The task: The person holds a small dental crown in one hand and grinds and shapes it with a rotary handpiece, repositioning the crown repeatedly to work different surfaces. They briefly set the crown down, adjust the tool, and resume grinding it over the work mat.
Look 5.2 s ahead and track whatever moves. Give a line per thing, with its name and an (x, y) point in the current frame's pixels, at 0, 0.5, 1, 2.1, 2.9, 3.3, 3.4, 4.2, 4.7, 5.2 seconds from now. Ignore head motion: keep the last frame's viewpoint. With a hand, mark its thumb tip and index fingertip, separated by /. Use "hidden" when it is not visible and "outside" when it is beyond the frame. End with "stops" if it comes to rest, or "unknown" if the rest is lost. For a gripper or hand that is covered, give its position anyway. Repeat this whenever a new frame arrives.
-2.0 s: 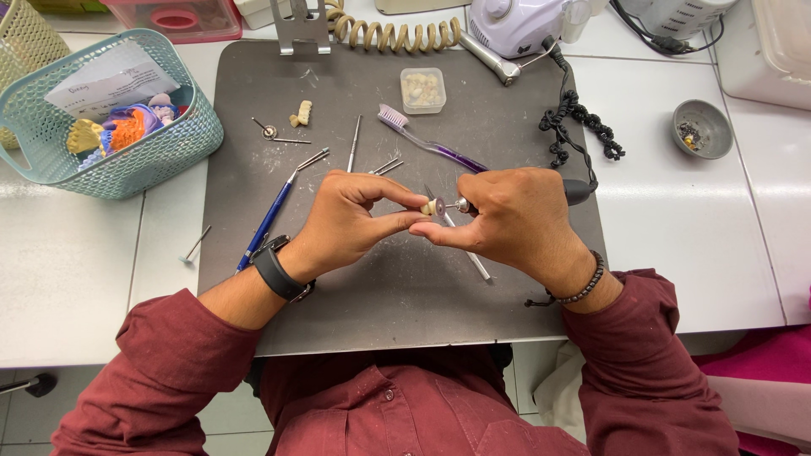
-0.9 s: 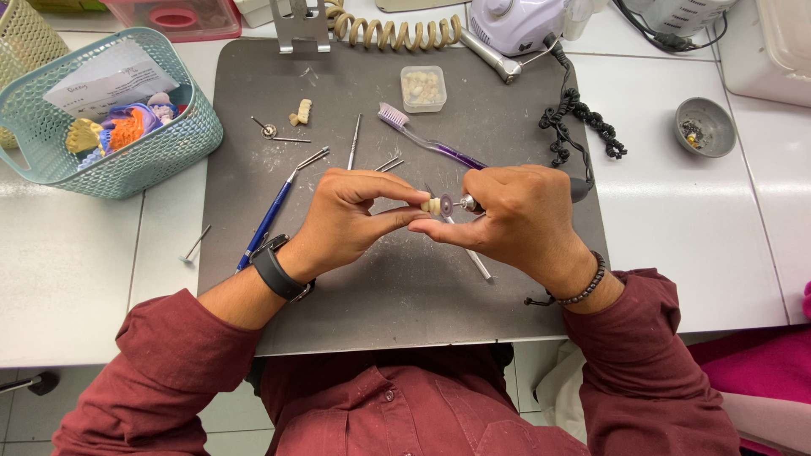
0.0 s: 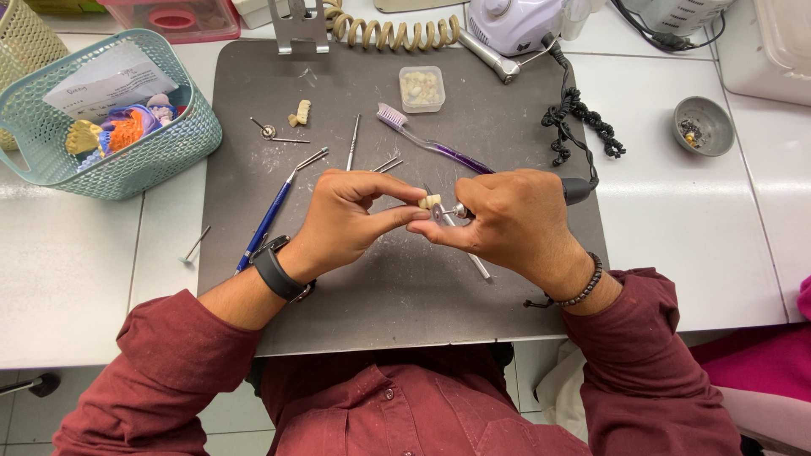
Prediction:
small ivory dental crown: (430, 201) (429, 199) (430, 201) (434, 217) (430, 224) stops
black rotary handpiece with grinding disc: (466, 210) (480, 229) (494, 215) (477, 208) (468, 218) stops
left hand: (416, 213)/(421, 194) (414, 206)/(436, 182) (415, 200)/(427, 190) (420, 223)/(431, 206) (417, 229)/(428, 213) stops
right hand: (414, 233)/(489, 224) (427, 212)/(439, 202) (437, 210)/(443, 188) (424, 246)/(482, 213) (415, 250)/(491, 229) stops

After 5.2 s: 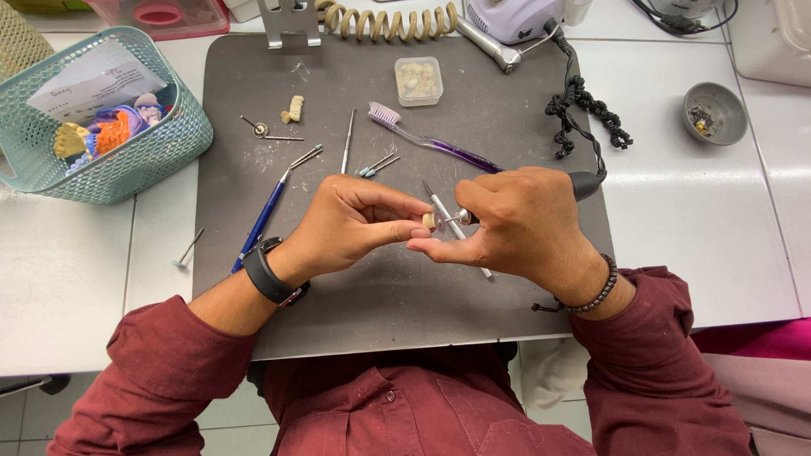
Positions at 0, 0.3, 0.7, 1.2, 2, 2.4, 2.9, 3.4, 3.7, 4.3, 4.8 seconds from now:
small ivory dental crown: (428, 220) (429, 221) (427, 221) (427, 221) (429, 203) (433, 200) (433, 203) (431, 202) (434, 212) stops
black rotary handpiece with grinding disc: (469, 217) (467, 215) (466, 220) (466, 218) (494, 206) (484, 200) (490, 198) (479, 195) (471, 201) stops
left hand: (413, 227)/(425, 210) (415, 229)/(426, 214) (413, 228)/(424, 211) (413, 227)/(424, 211) (414, 212)/(423, 197) (414, 206)/(425, 193) (422, 215)/(436, 194) (420, 216)/(423, 204) (421, 221)/(424, 214) stops
right hand: (415, 245)/(493, 226) (416, 244)/(490, 226) (414, 246)/(490, 228) (413, 246)/(487, 229) (439, 208)/(444, 189) (436, 213)/(454, 194) (441, 223)/(469, 198) (427, 234)/(480, 200) (417, 239)/(491, 209) (418, 243)/(498, 218) (419, 242)/(496, 215)

